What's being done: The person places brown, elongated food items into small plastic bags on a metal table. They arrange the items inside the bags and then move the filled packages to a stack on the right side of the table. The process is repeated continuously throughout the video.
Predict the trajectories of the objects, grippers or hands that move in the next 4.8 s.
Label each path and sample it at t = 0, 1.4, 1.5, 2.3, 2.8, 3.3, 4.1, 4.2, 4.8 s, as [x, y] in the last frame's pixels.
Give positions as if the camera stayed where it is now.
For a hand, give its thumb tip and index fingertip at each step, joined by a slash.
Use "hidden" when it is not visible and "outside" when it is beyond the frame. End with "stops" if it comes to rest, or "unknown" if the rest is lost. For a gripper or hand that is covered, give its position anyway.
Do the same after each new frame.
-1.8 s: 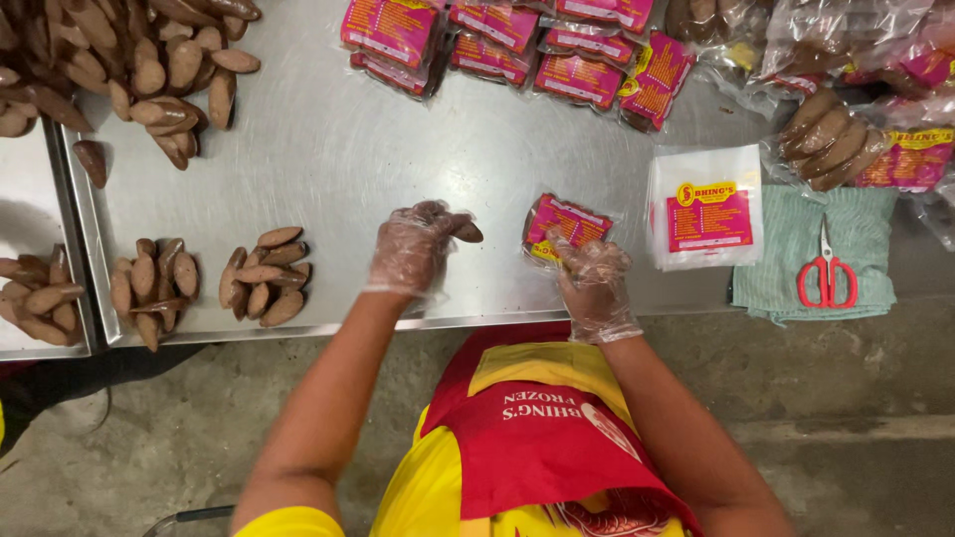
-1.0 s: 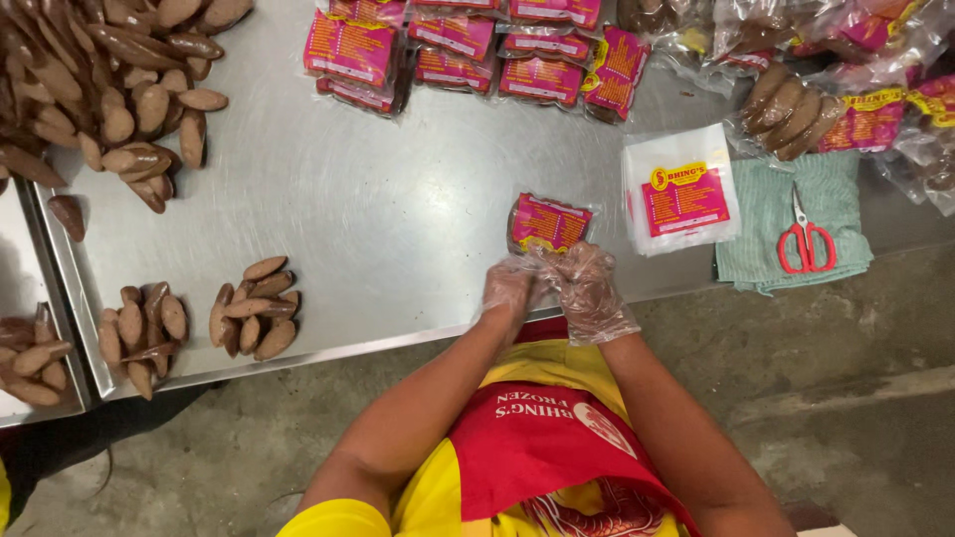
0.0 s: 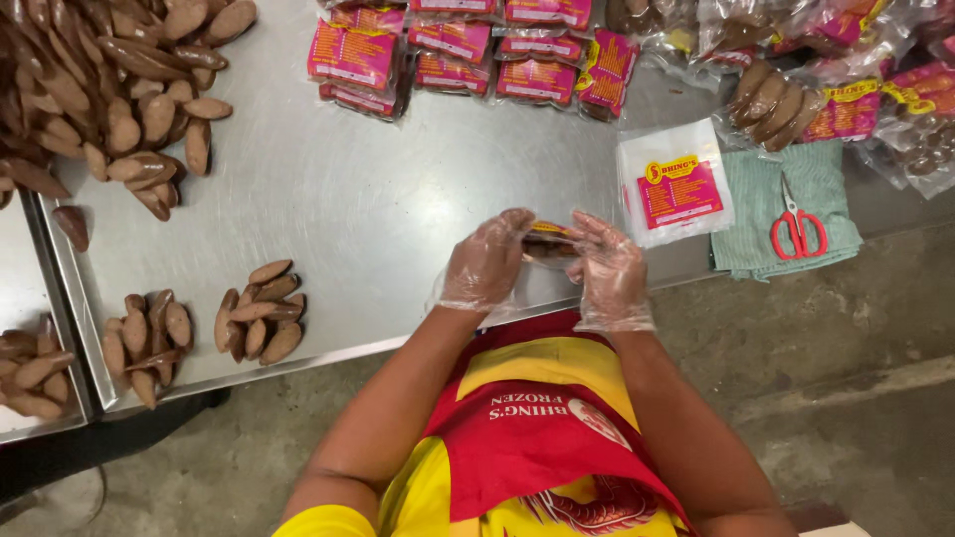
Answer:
pink-labelled plastic bag of sausage slices: [549, 242] [507, 251] [501, 250] [485, 262] [481, 275] [488, 263] [363, 129] [328, 59] [338, 4]
left hand: [513, 235]/[527, 216] [462, 242]/[462, 198] [403, 217]/[414, 204] [453, 232]/[462, 233] [462, 302]/[460, 293] [459, 301]/[451, 265] [328, 119]/[317, 113] [301, 54]/[283, 48] [380, 84]/[374, 74]
right hand: [578, 247]/[580, 213] [519, 223]/[500, 218] [504, 225]/[484, 227] [472, 245]/[479, 237] [498, 290]/[497, 298] [494, 250]/[488, 228] [458, 201]/[450, 180] [480, 214]/[470, 202] [665, 261]/[655, 213]

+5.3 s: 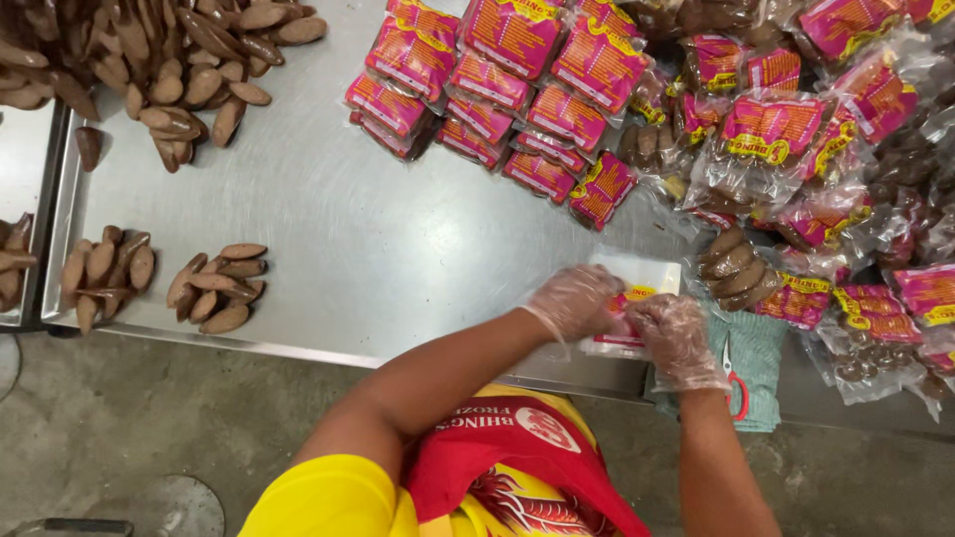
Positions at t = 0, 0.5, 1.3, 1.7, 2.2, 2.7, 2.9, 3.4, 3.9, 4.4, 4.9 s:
pink-labelled clear plastic bag: [630, 306] [592, 234] [361, 282] [317, 288] [349, 252] [378, 249] [416, 252] [439, 257] [441, 248] stops
brown sausage slice: hidden hidden hidden hidden hidden hidden hidden [335, 284] [433, 309] hidden hidden
brown oval sausage slice: hidden hidden hidden [367, 238] [379, 234] [391, 231] stops
left hand: [617, 320]/[612, 292] [563, 256]/[569, 260] [203, 266]/[192, 252] [290, 258]/[283, 223] [348, 253]/[354, 249] [376, 264]/[377, 243] [302, 234]/[293, 223] [330, 273]/[359, 278] [433, 327]/[443, 325] [429, 284]/[439, 285] [353, 281]/[359, 274]
right hand: [631, 315]/[629, 311] [614, 268]/[607, 260] [401, 264]/[398, 260] [365, 283]/[377, 288] [378, 270]/[384, 265] [424, 269]/[402, 252] [463, 258]/[445, 242] [450, 288]/[437, 262] [435, 277]/[427, 250] [433, 274]/[416, 260] [452, 268]/[421, 243]

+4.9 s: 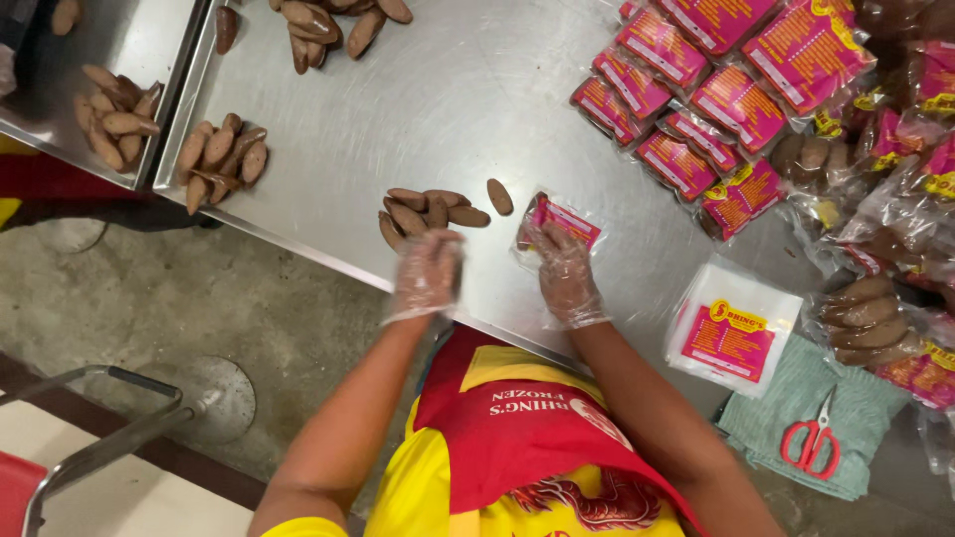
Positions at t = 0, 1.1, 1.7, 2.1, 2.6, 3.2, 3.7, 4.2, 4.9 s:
pink-labelled clear plastic bag: [558, 233] [549, 232] [560, 237] [559, 234] [555, 236] [572, 257] [553, 273] [557, 272] [580, 259]
brown sausage slice: [391, 231] [391, 231] [381, 237] [478, 295] hidden hidden hidden hidden hidden
brown sausage slice: [437, 216] [437, 216] [437, 216] [437, 216] [437, 216] [437, 216] [435, 239] [514, 307] hidden
left hand: [453, 248]/[459, 241] [515, 280]/[509, 277] [398, 249]/[364, 227] [470, 305]/[474, 296] [541, 292]/[533, 292] [547, 293]/[547, 291] [445, 237]/[435, 227] [506, 320]/[494, 318] [548, 293]/[548, 278]
right hand: [553, 259]/[529, 224] [531, 273]/[520, 244] [560, 270]/[551, 233] [556, 268]/[558, 229] [552, 297]/[549, 259] [555, 316]/[549, 264] [560, 289]/[557, 283] [561, 258]/[552, 248] [532, 269]/[519, 250]

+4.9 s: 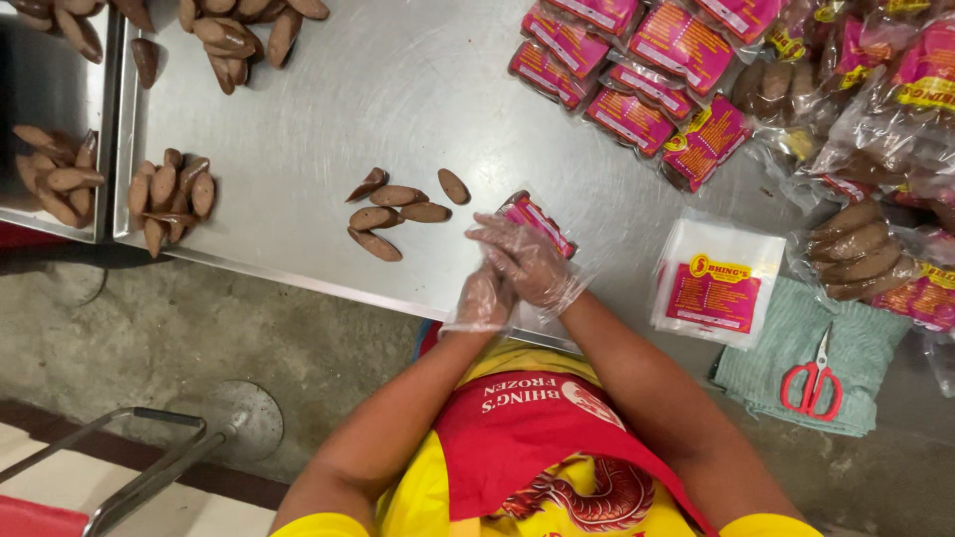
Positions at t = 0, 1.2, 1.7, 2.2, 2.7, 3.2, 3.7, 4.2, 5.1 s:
pink-labelled clear plastic bag: [534, 231] [525, 242] [528, 241] [529, 241] [537, 241] [534, 242] [536, 242] [532, 242] [538, 256]
brown sausage slice: [425, 212] [440, 305] [443, 310] [462, 315] [498, 282] hidden hidden hidden hidden
brown oval sausage slice: [454, 186] [454, 186] [454, 186] [454, 186] [454, 186] [454, 186] [455, 276] hidden hidden
dark pointed sausage slice: [367, 185] [367, 185] [367, 185] [367, 185] [367, 185] [367, 185] [367, 185] [367, 185] [354, 215]
left hand: [515, 271]/[515, 255] [458, 310]/[456, 282] [432, 304]/[443, 292] [435, 347]/[465, 310] [488, 288]/[479, 286] [444, 207]/[429, 208] [451, 277]/[442, 288] [497, 269]/[501, 251] [369, 221]/[364, 215]
right hand: [485, 251]/[471, 233] [510, 281]/[511, 255] [514, 284]/[512, 250] [515, 288]/[516, 251] [516, 278]/[517, 249] [509, 281]/[512, 248] [510, 271]/[506, 249] [503, 272]/[497, 252] [537, 291]/[561, 254]

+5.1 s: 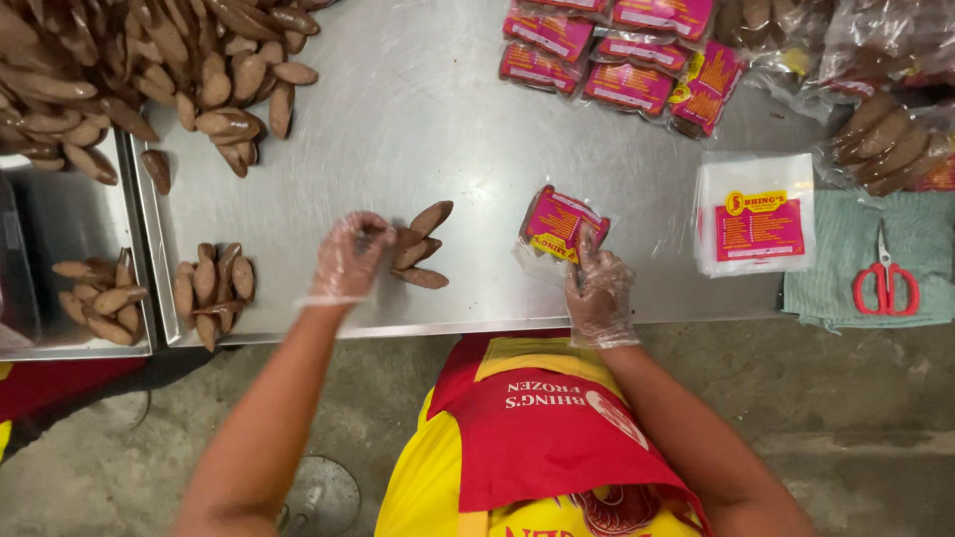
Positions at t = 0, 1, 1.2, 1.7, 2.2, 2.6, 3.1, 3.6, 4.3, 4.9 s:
brown sausage slice: [416, 252] [417, 240] [423, 241] [501, 287] hidden hidden hidden hidden hidden hidden
brown sausage slice: [422, 277] [422, 277] [422, 277] [422, 277] [422, 277] [430, 268] [500, 297] hidden hidden hidden
left hand: [390, 235]/[384, 230] [424, 252]/[431, 239] [420, 251]/[442, 222] [485, 288]/[493, 284] [551, 266]/[551, 254] [421, 271]/[442, 258] [489, 301]/[502, 301] [528, 265]/[538, 264] [432, 223]/[460, 201] [545, 281]/[546, 285]
right hand: [568, 265]/[584, 222] [573, 276]/[576, 244] [574, 270]/[577, 236] [565, 270]/[564, 244] [557, 279]/[556, 262] [561, 273]/[574, 244] [541, 265]/[534, 249] [533, 270]/[524, 261] [581, 275]/[588, 233] [578, 277]/[570, 250]

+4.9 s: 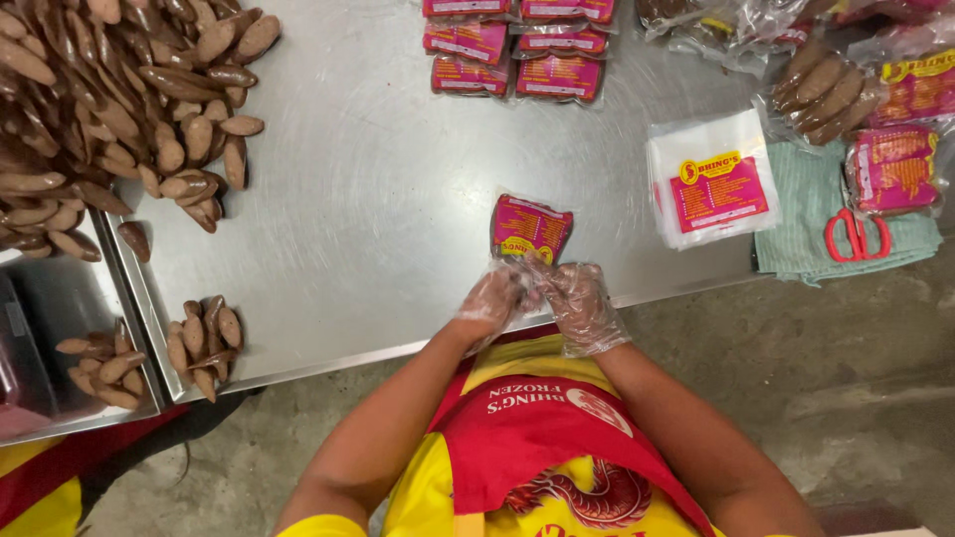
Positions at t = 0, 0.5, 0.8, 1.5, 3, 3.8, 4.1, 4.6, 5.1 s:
pink-labelled clear plastic bag: [530, 236] [533, 225] [536, 225] [550, 251] [496, 265] [476, 276] [483, 271] [488, 270] [485, 250]
left hand: [518, 286]/[522, 289] [514, 261]/[480, 220] [493, 255]/[505, 211] [555, 282]/[520, 263] [447, 206]/[480, 229] [454, 260]/[463, 261] [443, 245]/[441, 237] [493, 290]/[475, 256] [474, 251]/[471, 228]
right hand: [540, 277]/[524, 252] [535, 268]/[546, 225] [554, 277]/[547, 228] [574, 254]/[555, 235] [495, 244]/[501, 234] [497, 265]/[483, 258] [509, 253]/[490, 227] [487, 296]/[465, 255] [498, 251]/[496, 229]

